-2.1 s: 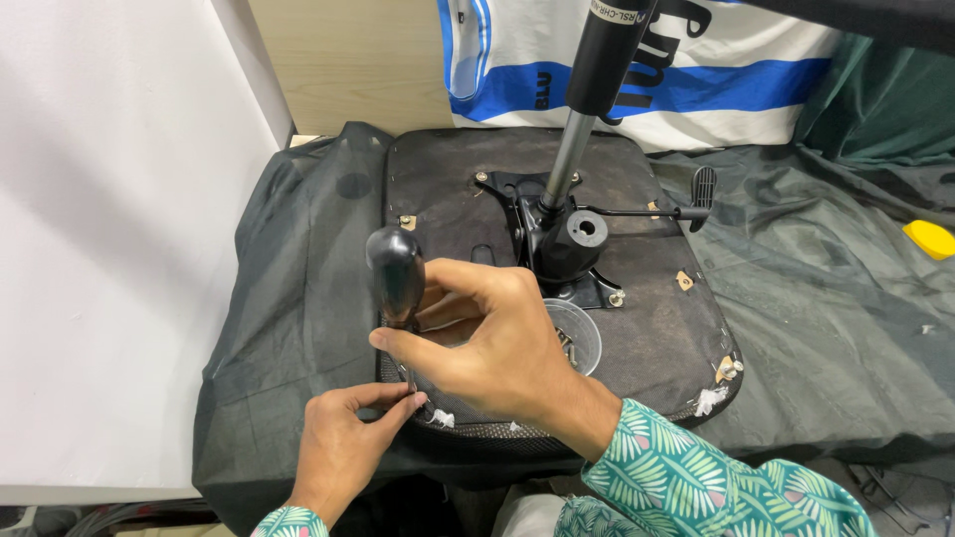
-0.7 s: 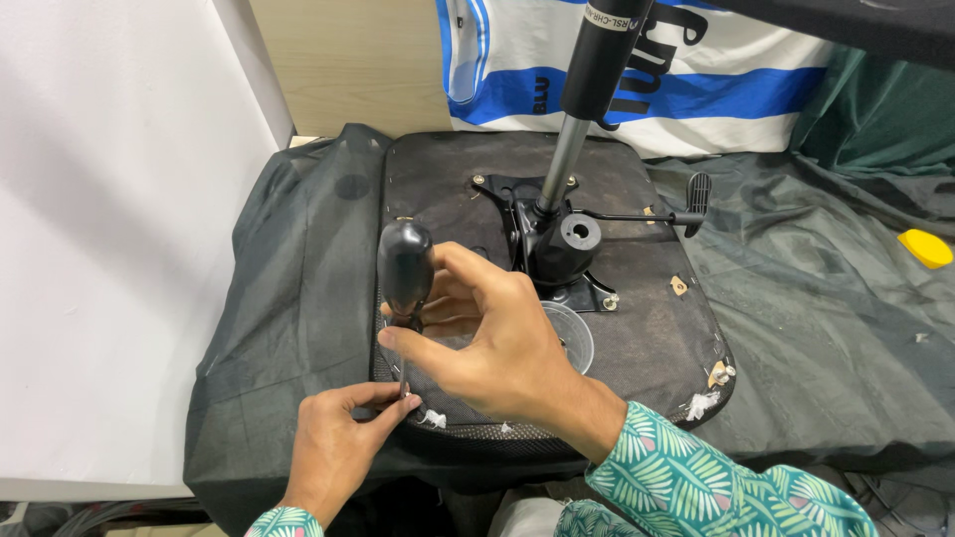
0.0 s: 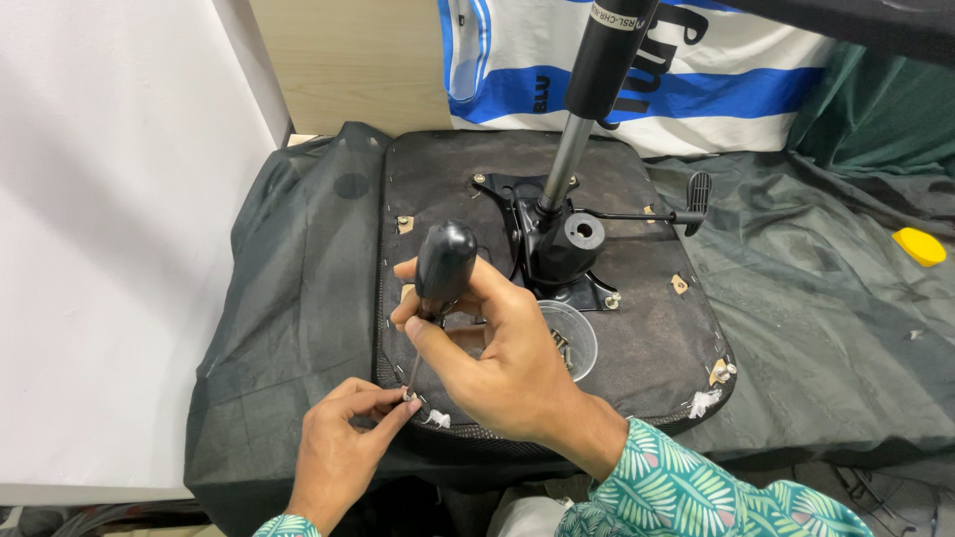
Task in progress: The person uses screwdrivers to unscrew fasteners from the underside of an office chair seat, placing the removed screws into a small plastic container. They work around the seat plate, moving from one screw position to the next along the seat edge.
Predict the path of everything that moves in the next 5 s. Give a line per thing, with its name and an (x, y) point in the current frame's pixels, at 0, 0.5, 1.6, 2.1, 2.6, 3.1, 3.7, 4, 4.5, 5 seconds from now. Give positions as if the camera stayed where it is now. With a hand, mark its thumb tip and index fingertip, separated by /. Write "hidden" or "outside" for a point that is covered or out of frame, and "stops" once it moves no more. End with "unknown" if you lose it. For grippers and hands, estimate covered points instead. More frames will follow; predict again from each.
long black-handled screwdriver: (434, 301) (409, 319) (477, 264) (445, 384) (443, 379) (438, 384) (459, 360) (430, 293) (426, 276) (461, 281)
right hand: (415, 331)/(405, 276) (391, 352)/(386, 310) (445, 255)/(460, 219) (424, 383)/(424, 346) (415, 400)/(429, 392) (405, 397)/(418, 392) (418, 351)/(426, 332) (408, 294)/(408, 259) (408, 277)/(413, 234) (444, 280)/(442, 255)

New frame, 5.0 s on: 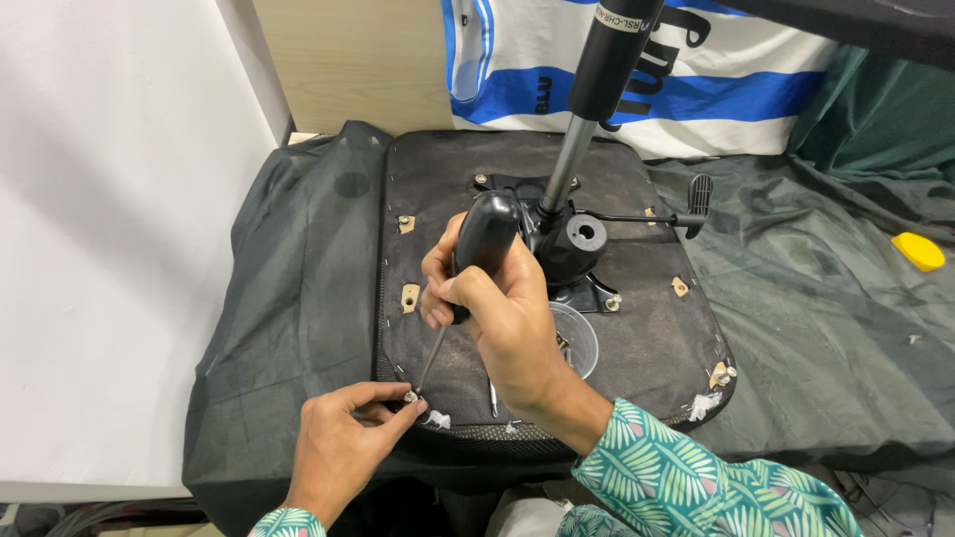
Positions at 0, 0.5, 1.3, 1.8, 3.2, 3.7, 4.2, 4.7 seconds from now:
long black-handled screwdriver: (466, 283) (445, 293) (395, 304) (413, 297) (411, 308) (453, 360) (446, 387) (455, 347)
right hand: (449, 282)/(447, 258) (428, 307)/(420, 279) (390, 333)/(386, 267) (383, 311)/(420, 283) (404, 344)/(381, 288) (413, 362)/(420, 352) (424, 401)/(430, 390) (424, 345)/(425, 334)

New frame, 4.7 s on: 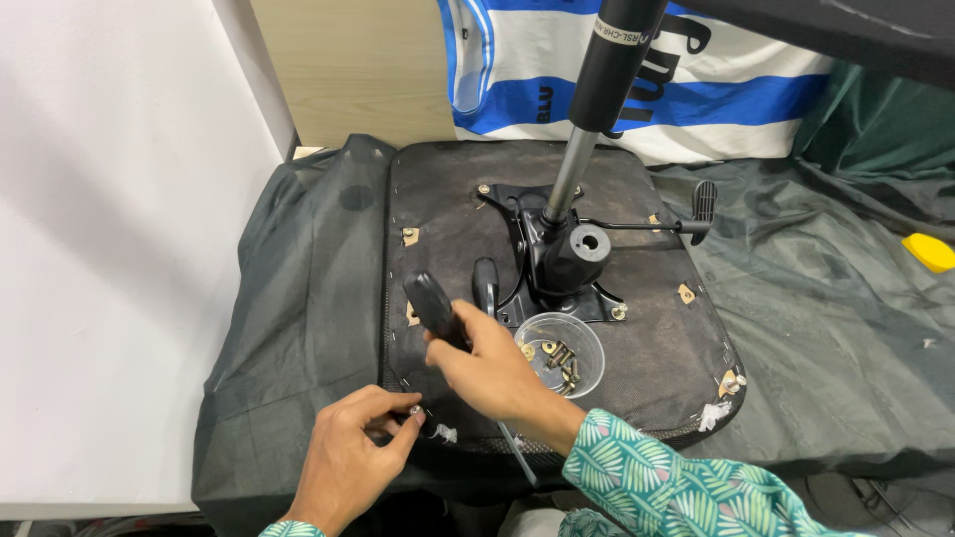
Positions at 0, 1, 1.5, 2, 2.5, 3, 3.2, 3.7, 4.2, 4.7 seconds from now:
long black-handled screwdriver: (460, 355) (456, 307) (457, 312) (418, 304) (437, 305) (407, 300) (409, 305) (416, 315) (428, 318) (460, 389)
right hand: (429, 353)/(430, 341) (440, 316)/(430, 287) (435, 329)/(435, 311) (395, 329)/(398, 278) (423, 337)/(412, 273) (395, 332)/(397, 271) (400, 342)/(383, 281) (382, 349)/(395, 315) (405, 353)/(403, 330) (431, 387)/(435, 386)

